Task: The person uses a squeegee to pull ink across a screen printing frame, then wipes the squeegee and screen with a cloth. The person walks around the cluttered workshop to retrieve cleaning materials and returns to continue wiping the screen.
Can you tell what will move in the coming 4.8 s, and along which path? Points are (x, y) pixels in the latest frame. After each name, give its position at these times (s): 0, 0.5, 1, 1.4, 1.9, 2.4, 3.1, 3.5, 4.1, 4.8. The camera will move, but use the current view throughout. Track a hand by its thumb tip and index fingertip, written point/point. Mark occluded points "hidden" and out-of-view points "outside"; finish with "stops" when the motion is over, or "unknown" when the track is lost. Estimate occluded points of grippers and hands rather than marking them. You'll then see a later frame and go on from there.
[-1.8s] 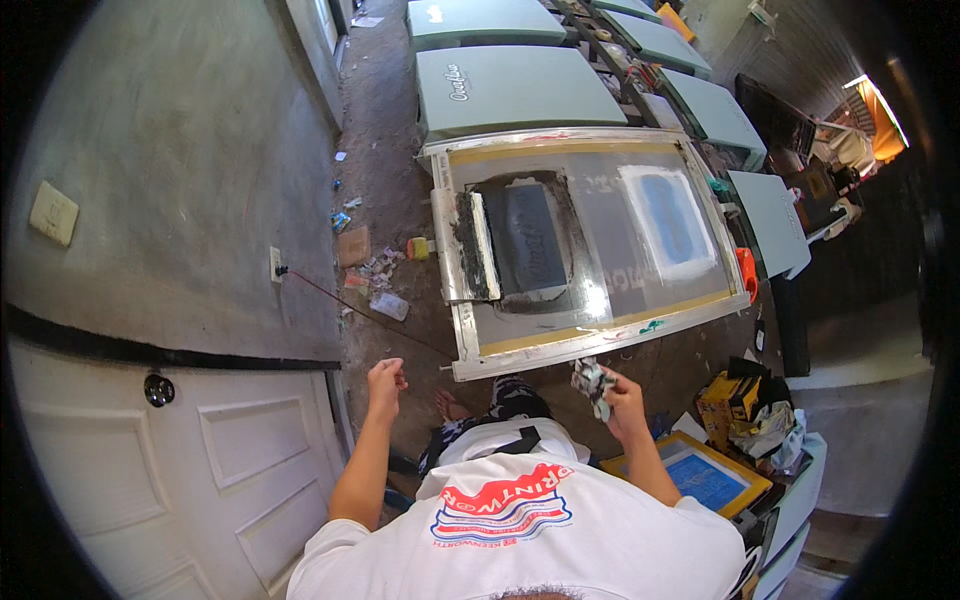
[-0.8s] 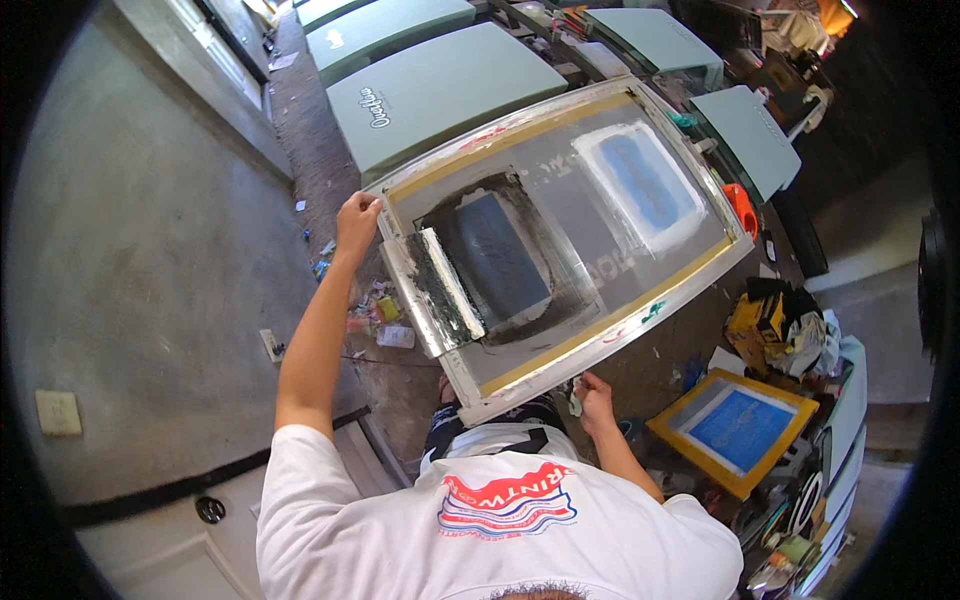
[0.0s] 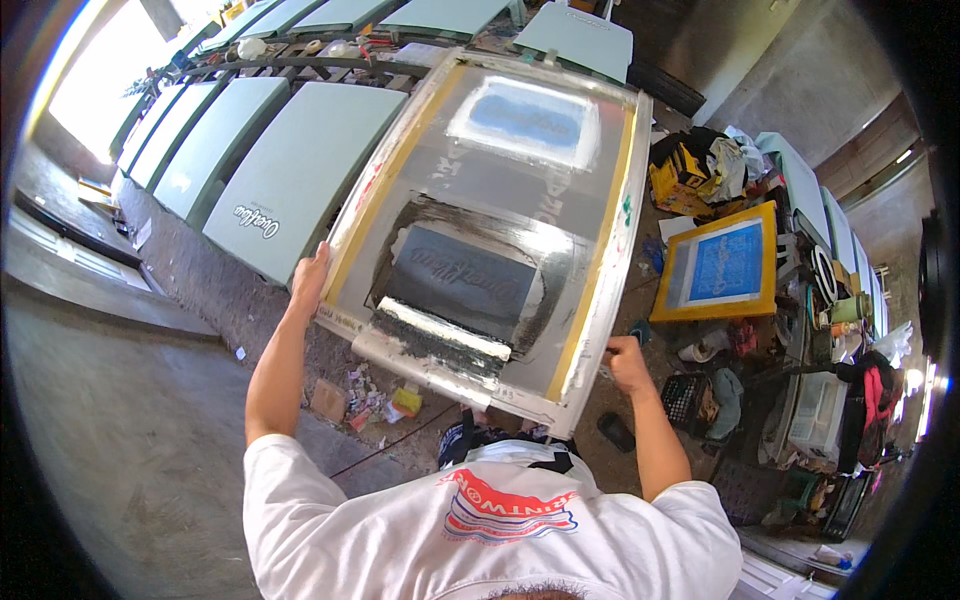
large aluminum screen printing frame: (492, 232) (488, 209) (499, 201) (497, 205) (490, 203) (492, 206) (486, 216) (493, 217) stops
ink-stained squeegee: (435, 345) (453, 365) (454, 369) (455, 370) (453, 368) (450, 370) (432, 353) stops
crumpled cleaning cloth: (606, 361) hidden hidden hidden hidden hidden (599, 364) (590, 370) (608, 355) (626, 235)
left hand: (325, 243)/(329, 266) (317, 262)/(341, 282) (324, 255)/(347, 273) (323, 256)/(345, 273) (320, 266)/(341, 282) (321, 265)/(343, 282) (321, 251)/(327, 279) (327, 245)/(327, 270) (309, 254)/(308, 258) (362, 378)/(354, 372)
right hand: (599, 356)/(589, 345) (560, 291)/(548, 271) (550, 276)/(538, 254) (547, 279)/(533, 256) (565, 294)/(551, 270) (560, 287)/(546, 260) (597, 345)/(586, 337) (587, 347)/(574, 343) (607, 341)/(597, 333) (623, 232)/(618, 219)

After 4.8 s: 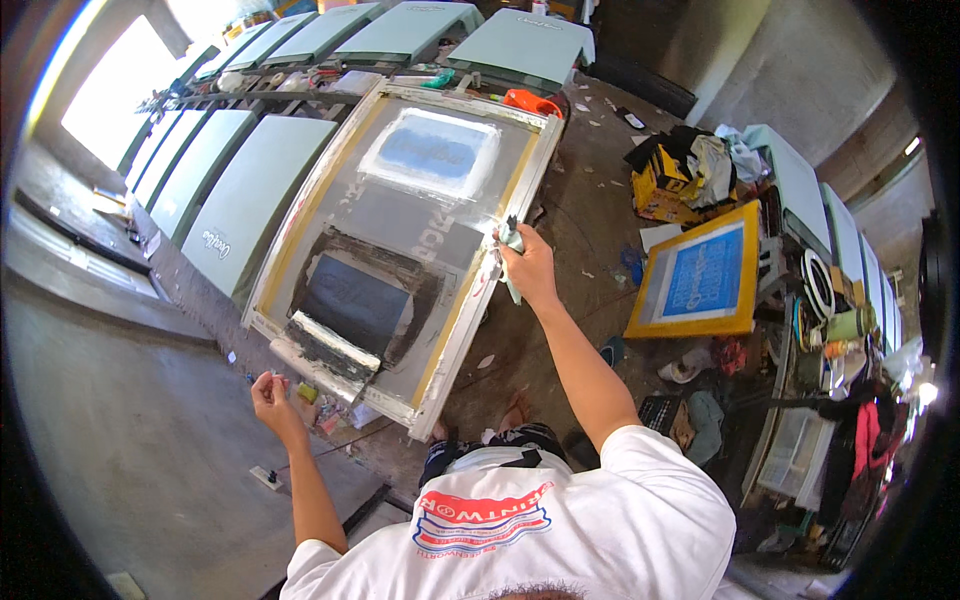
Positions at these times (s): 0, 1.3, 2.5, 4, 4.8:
crumpled cleaning cloth: (507, 249) (491, 223) stops
left hand: (274, 376)/(269, 371) (432, 409)/(430, 404) (565, 321)/(560, 327) (641, 87)/(637, 88) (599, 42)/(596, 42)
right hand: (503, 246)/(500, 233) (558, 287)/(551, 275) (659, 339)/(656, 329) (696, 166)/(693, 167) (666, 87)/(664, 89)

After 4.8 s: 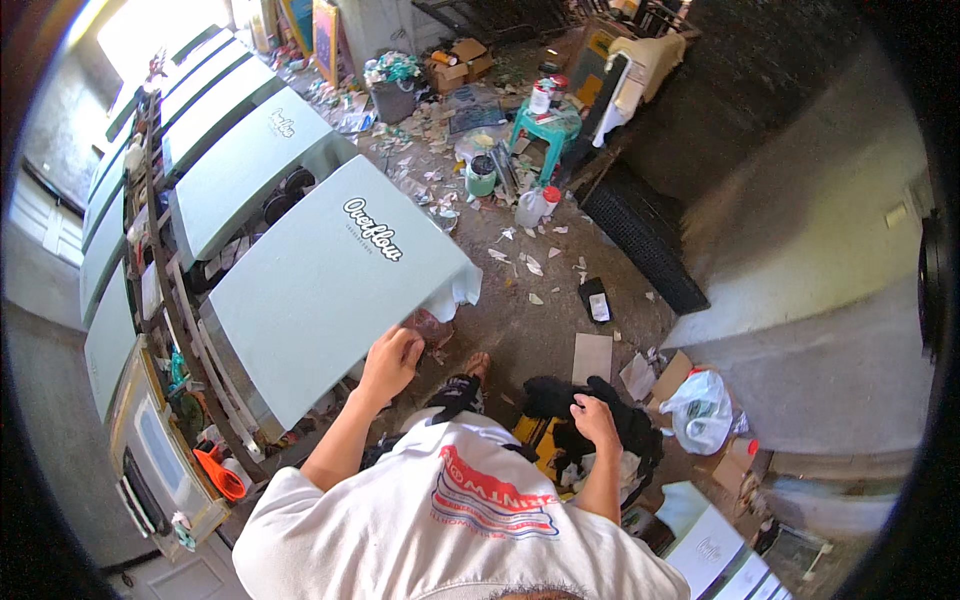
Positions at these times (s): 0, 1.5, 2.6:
left hand: (420, 344)/(417, 340) (444, 229)/(426, 224) (366, 159)/(363, 159)
right hand: (575, 406)/(578, 396) (533, 162)/(526, 162) (446, 107)/(443, 109)

